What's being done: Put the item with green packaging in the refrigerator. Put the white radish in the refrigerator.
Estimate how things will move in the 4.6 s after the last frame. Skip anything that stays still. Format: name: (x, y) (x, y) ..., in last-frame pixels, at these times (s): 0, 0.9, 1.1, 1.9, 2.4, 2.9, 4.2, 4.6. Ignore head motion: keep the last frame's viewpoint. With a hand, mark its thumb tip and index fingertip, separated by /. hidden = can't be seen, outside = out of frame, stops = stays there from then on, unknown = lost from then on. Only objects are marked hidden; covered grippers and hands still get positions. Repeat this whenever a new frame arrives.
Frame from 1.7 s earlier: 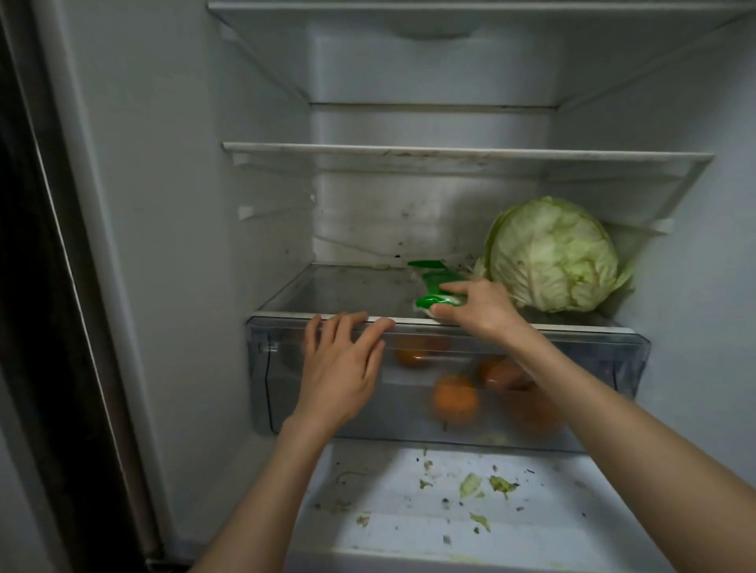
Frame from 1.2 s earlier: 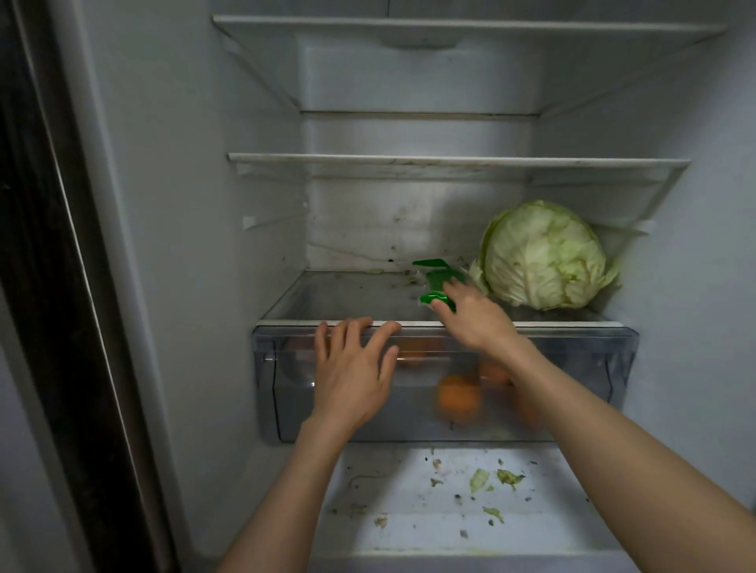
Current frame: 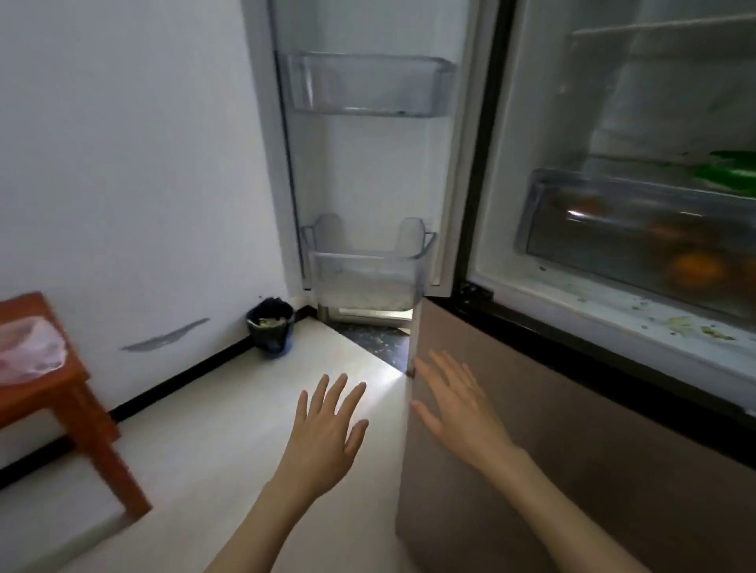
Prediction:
left hand: (365, 412)/(358, 401) outside outside outside outside outside outside outside
right hand: (406, 390)/(413, 347) outside outside outside outside outside outside outside

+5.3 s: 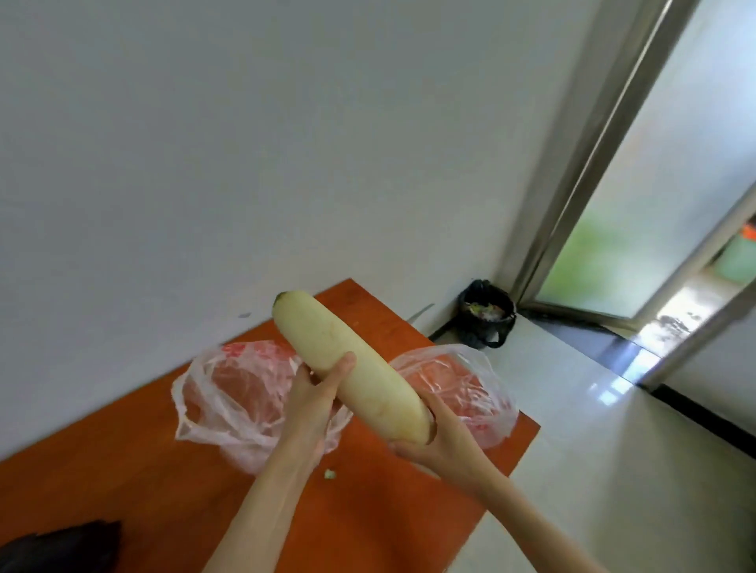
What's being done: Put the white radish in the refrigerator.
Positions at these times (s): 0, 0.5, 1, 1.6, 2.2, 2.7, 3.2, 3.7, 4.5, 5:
white radish: (353, 367) (746, 545) hidden hidden hidden hidden outside outside outside hidden
left hand: (357, 355)/(333, 345) outside/(691, 484) unknown
right hand: (383, 446)/(401, 385) outside unknown

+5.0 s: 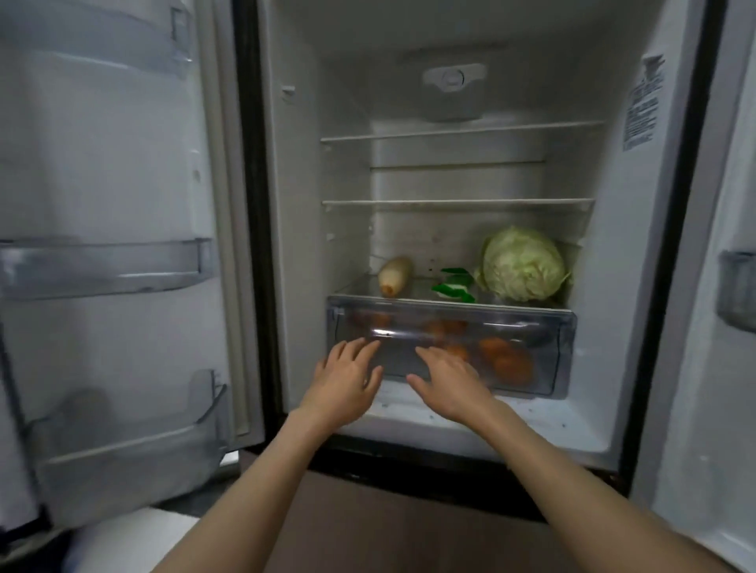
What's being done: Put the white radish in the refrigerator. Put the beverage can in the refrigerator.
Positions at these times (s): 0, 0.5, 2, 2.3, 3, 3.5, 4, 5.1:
left hand: (381, 364)/(375, 335) outside unknown
right hand: (405, 371)/(417, 342) outside/(181, 539) unknown

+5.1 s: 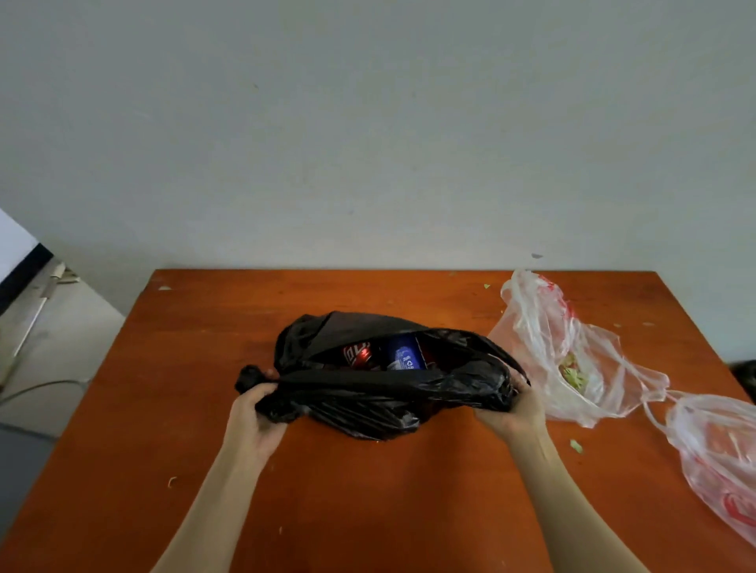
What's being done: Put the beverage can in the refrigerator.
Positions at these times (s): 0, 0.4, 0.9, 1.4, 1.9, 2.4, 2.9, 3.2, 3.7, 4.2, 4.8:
black plastic bag: (380, 380) (387, 394) (383, 388) (371, 368) (362, 364) (367, 389) (381, 401) (382, 410) (367, 402) stops
blue Pepsi can: (404, 356) (404, 356) (404, 356) (404, 356) (404, 356) (404, 356) (404, 356) (404, 356) (402, 359) (448, 384) (546, 516)
red Coca-Cola can: hidden (379, 383) (379, 383) (379, 383) (379, 383) (379, 383) (379, 383) (379, 383) (384, 393) (388, 393) (439, 452)
left hand: (282, 385)/(278, 373) (320, 403)/(300, 375) (307, 353)/(315, 358) (306, 316)/(321, 316) (329, 300)/(330, 287) (330, 409)/(326, 336) (375, 437)/(369, 367) (355, 441)/(344, 366) (392, 404)/(371, 379) (409, 397)/(379, 387) (445, 462)/(444, 443)
right hand: (497, 373)/(480, 364) (501, 363)/(468, 370) (426, 355)/(462, 325) (453, 345)/(444, 350) (424, 344)/(423, 332) (431, 430)/(450, 350) (441, 399)/(454, 371) (437, 436)/(459, 387) (387, 371)/(419, 365) (446, 385)/(443, 397) (556, 554)/(527, 516)

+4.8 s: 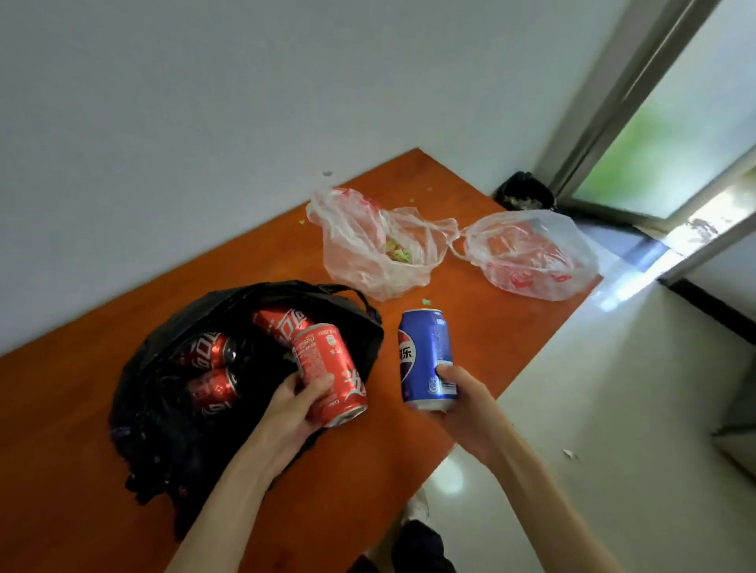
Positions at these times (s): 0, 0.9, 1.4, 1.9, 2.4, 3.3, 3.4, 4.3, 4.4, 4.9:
blue Pepsi can: (426, 359) outside outside outside outside outside outside outside stops
red Coca-Cola can: (330, 375) outside outside outside outside outside outside outside stops
left hand: (335, 377)/(332, 365) outside outside outside outside outside outside outside outside outside
right hand: (435, 376)/(414, 368) outside unknown

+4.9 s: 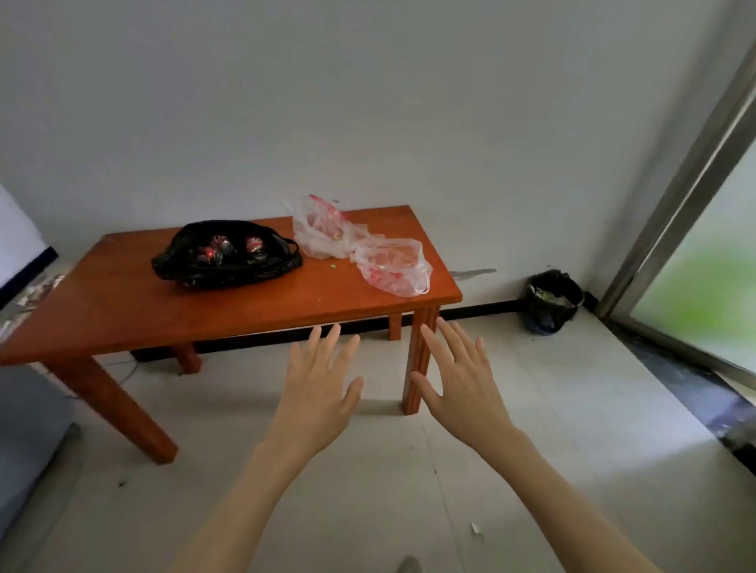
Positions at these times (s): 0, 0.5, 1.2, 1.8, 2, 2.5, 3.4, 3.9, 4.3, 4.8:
red Coca-Cola can: (221, 245) (221, 245) (221, 245) (222, 244) (226, 248) (221, 241) (292, 201) (446, 285) outside hidden
red Coca-Cola can: (254, 248) (254, 248) (254, 248) (251, 247) (251, 248) (247, 241) (338, 226) (515, 392) outside hidden
left hand: (363, 370)/(356, 329) (277, 269)/(269, 246) (213, 236)/(217, 228) (211, 244)/(230, 236) (219, 248)/(237, 235) (221, 244)/(230, 231) (295, 193)/(305, 186) (446, 269)/(479, 270) outside unknown
right hand: (409, 368)/(422, 317) (323, 265)/(329, 239) (249, 233)/(256, 226) (240, 248)/(260, 236) (243, 247)/(263, 236) (236, 236)/(258, 233) (330, 209)/(354, 223) (555, 373)/(528, 355) outside unknown

